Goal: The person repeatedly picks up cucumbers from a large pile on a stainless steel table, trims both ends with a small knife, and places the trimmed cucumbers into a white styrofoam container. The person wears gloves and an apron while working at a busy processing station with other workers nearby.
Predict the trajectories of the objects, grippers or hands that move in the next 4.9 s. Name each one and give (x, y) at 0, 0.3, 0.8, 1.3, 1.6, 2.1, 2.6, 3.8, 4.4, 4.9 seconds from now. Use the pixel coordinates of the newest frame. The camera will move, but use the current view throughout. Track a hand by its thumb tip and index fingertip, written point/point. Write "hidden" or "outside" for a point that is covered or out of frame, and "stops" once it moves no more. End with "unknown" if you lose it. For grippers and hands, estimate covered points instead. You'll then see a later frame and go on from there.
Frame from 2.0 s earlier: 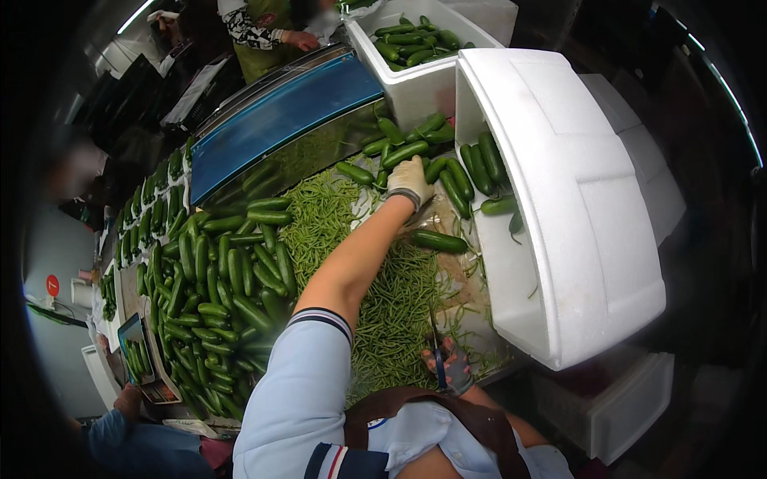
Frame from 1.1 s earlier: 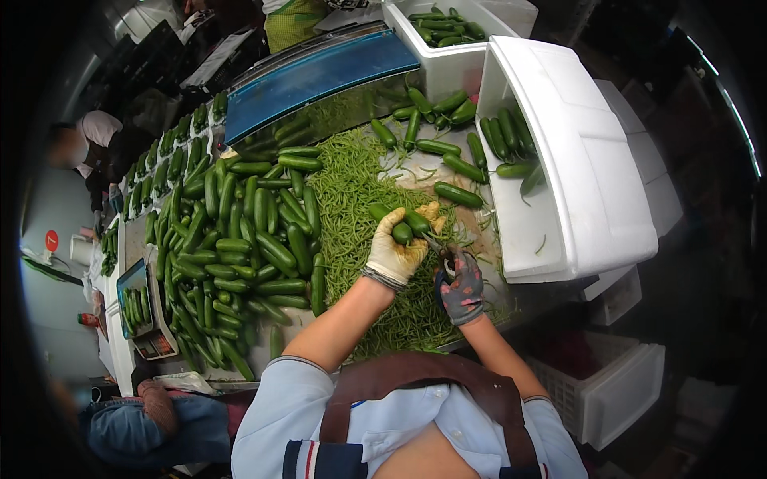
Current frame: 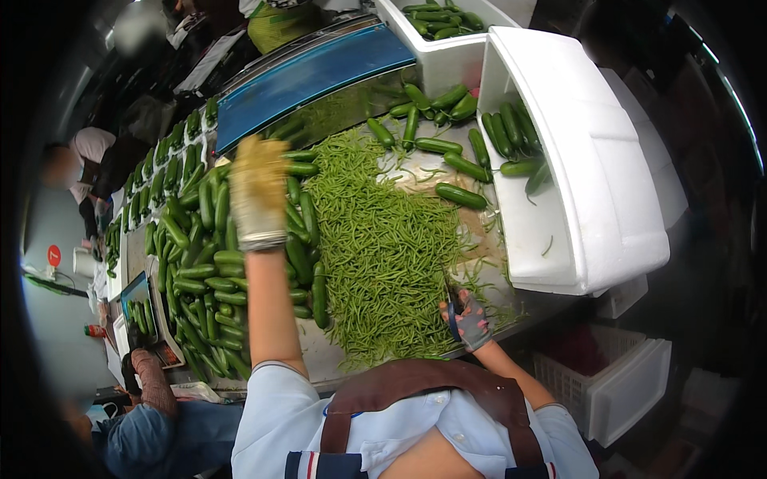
blue-handled scissors: (452, 304) (452, 312) (470, 293) (463, 291) (462, 292) (458, 300) (456, 298) (453, 272) (435, 276) (451, 300)
pair of green cucumbers: (464, 183) (469, 188) (448, 201) (428, 247) (430, 265) (204, 201) hidden hidden hidden hidden
pair of green cucumbers: (425, 138) (425, 138) (425, 138) (425, 138) (425, 138) (425, 138) (420, 135) (399, 209) (409, 243) (202, 195)
left hand: (248, 165)/(260, 144) (456, 205)/(471, 157) (443, 215)/(444, 187) (423, 267)/(426, 227) (421, 286)/(426, 243) (218, 219)/(197, 198) (419, 153)/(408, 129) (387, 194)/(407, 188) (396, 227)/(415, 226) (188, 225)/(205, 203)
right hand: (467, 291)/(461, 290) (467, 302)/(456, 295) (483, 282)/(467, 282) (473, 283)/(464, 280) (473, 277)/(462, 275) (471, 287)/(449, 293) (466, 294)/(452, 302) (462, 283)/(461, 268) (445, 289)/(441, 273) (465, 281)/(440, 294)

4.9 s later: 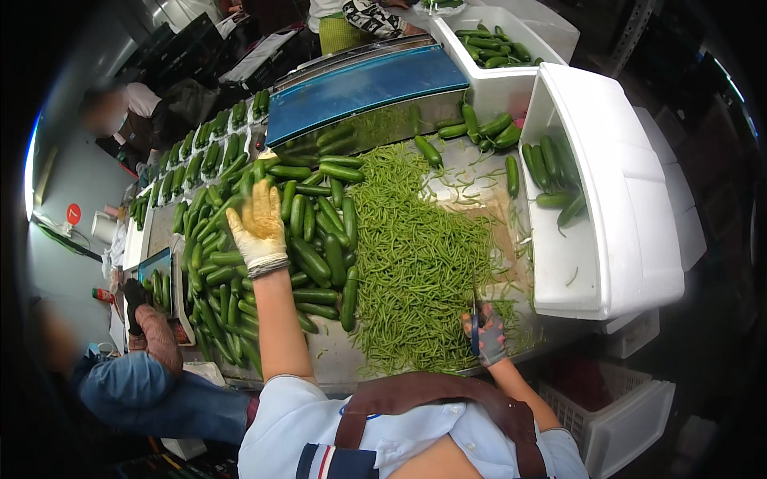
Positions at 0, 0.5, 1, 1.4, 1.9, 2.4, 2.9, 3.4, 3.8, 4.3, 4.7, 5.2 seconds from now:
blue-handled scissors: (476, 319) (474, 323) (471, 325) (475, 324) (475, 308) (471, 315) (476, 309) (466, 321) (472, 317) (480, 311) (464, 312) (458, 306)
pair of green cucumbers: hidden (431, 156) (516, 169) (469, 193) (442, 281) (415, 265) (396, 271) hidden hidden hidden hidden hidden
left hand: (233, 206)/(253, 188) (423, 156)/(438, 141) (523, 181)/(508, 157) (478, 194)/(485, 185) (439, 300)/(446, 271) (411, 254)/(429, 249) (389, 256)/(403, 251) (341, 262)/(351, 253) (395, 304)/(408, 298) (404, 320)/(412, 308) (293, 308)/(263, 289) (340, 344)/(339, 329)
right hand: (491, 303)/(466, 312) (486, 311)/(468, 317) (482, 318)/(458, 323) (483, 309)/(469, 310) (473, 324)/(473, 307) (469, 330)/(480, 309) (483, 310)/(471, 304) (477, 314)/(465, 317) (477, 310)/(467, 310) (483, 306)/(474, 302) (470, 305)/(459, 305) (465, 296)/(451, 299)

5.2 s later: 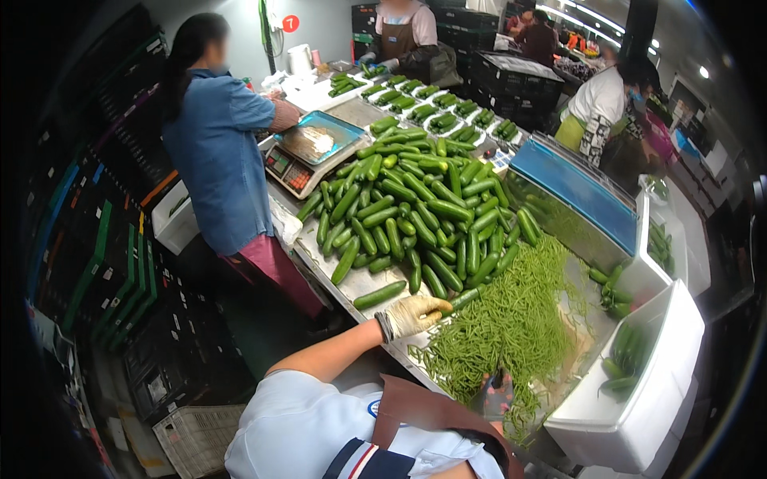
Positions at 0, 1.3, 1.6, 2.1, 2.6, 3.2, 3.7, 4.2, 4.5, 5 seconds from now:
blue-handled scissors: (497, 378) (483, 371) (481, 370) (525, 423) outside (681, 358) (681, 364) (682, 363) (681, 360) (684, 355)
white styrofoam box: (632, 375) (632, 375) (632, 375) (632, 375) (639, 381) (630, 395) (629, 399) (628, 391) (629, 388) (631, 384)
bunch of green cucumbers: hidden hidden hidden hidden hidden hidden hidden (618, 308) (587, 320) (573, 334)
left hand: (439, 316)/(448, 307) (411, 315)/(424, 297) (420, 330)/(437, 306) (502, 370)/(521, 358) (556, 444)/(573, 434) (549, 452)/(559, 447) (620, 311)/(627, 294) (607, 313)/(608, 305) (576, 325)/(578, 314) (592, 281)/(591, 273)
right hand: (509, 376)/(499, 370) (474, 384)/(485, 373) (472, 381)/(484, 367) (537, 424)/(532, 409) outside (681, 369)/(682, 357) (681, 371)/(682, 364) (677, 383)/(687, 370) (675, 374)/(684, 366) (681, 370)/(686, 362)

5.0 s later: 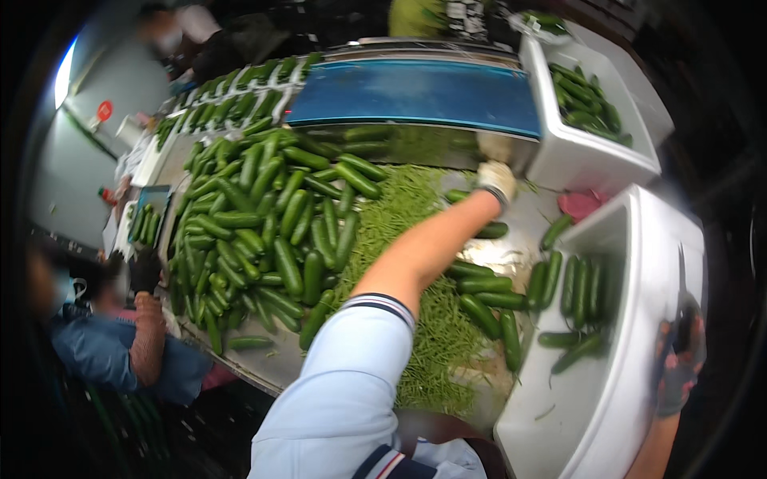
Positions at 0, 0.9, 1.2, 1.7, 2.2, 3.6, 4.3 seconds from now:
blue-handled scissors: (683, 302) (675, 307) (680, 292) (669, 282) (691, 277) (414, 372) (419, 370)
white styrofoam box: (605, 338) (605, 341) (603, 337) (596, 342) (594, 352) (614, 357) (614, 357)
bunch of three green cucumbers: (477, 213) (501, 220) (497, 251) (453, 233) (330, 309) (376, 315) (348, 323)
left hand: (505, 185)/(500, 175) (505, 232)/(500, 209) (492, 270)/(499, 248) (470, 240)/(479, 226) (302, 284)/(343, 281) (349, 284)/(373, 290) (327, 304)/(356, 295)
right hand: (678, 344)/(689, 306) (670, 343)/(687, 305) (677, 334)/(683, 297) (683, 293)/(675, 274) (684, 302)/(697, 276) (406, 382)/(415, 364) (432, 374)/(418, 366)

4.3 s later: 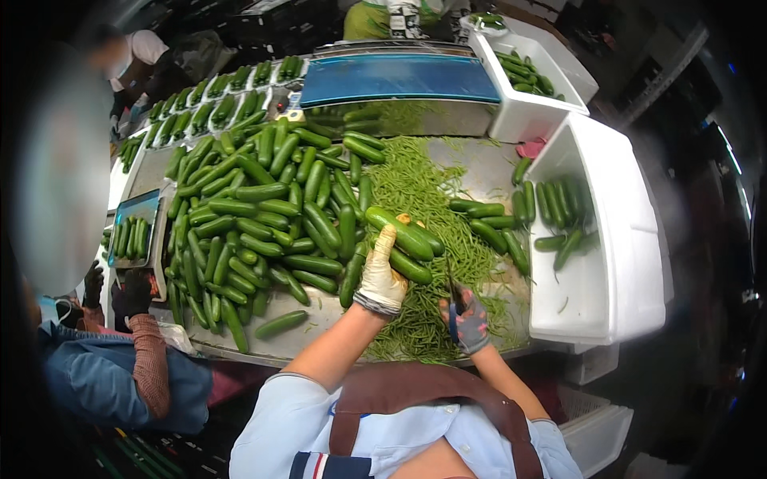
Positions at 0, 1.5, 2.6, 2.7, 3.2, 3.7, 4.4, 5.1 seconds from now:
blue-handled scissors: (454, 293) (447, 322) (469, 328) (466, 331) (462, 333) (478, 306) (463, 316) (496, 295)
bunch of three green cucumbers: (405, 243) (219, 151) hidden hidden hidden hidden hidden hidden
bunch of green cucumbers: (489, 220) (489, 220) (495, 236) (482, 240) (485, 235) (461, 253) (434, 268) (420, 270)
left hand: (389, 228)/(404, 221) (229, 156)/(212, 141) (475, 244)/(484, 224) (468, 247)/(480, 229) (472, 250)/(478, 221) (458, 283)/(467, 247) (432, 298)/(438, 261) (424, 282)/(438, 267)
right hand: (466, 293)/(453, 290) (458, 313)/(438, 308) (470, 324)/(462, 326) (470, 330)/(461, 329) (459, 338)/(455, 325) (473, 320)/(482, 296) (456, 327)/(456, 308) (506, 287)/(492, 272)

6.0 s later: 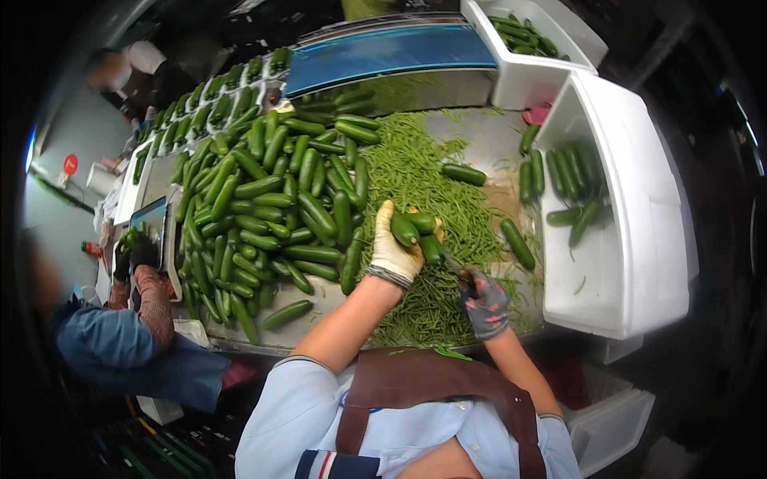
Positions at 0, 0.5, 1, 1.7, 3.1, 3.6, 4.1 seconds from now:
blue-handled scissors: (461, 273) (475, 294) (471, 307) (486, 326) (467, 283) (456, 292) (473, 314)
bunch of green cucumbers: (416, 234) (252, 165) hidden hidden hidden hidden hidden
pair of green cucumbers: (518, 244) (518, 244) (518, 244) (519, 252) (420, 233) (395, 233) hidden
left hand: (384, 201)/(413, 211) (269, 179)/(244, 165) (296, 125)/(291, 114) (505, 245)/(517, 235) (412, 211)/(433, 213) (385, 213)/(401, 208) (216, 156)/(203, 157)
right hand: (467, 291)/(469, 270) (490, 282)/(470, 284) (488, 305)/(478, 301) (488, 338)/(486, 322) (461, 300)/(469, 279) (467, 293)/(456, 281) (481, 304)/(469, 302)

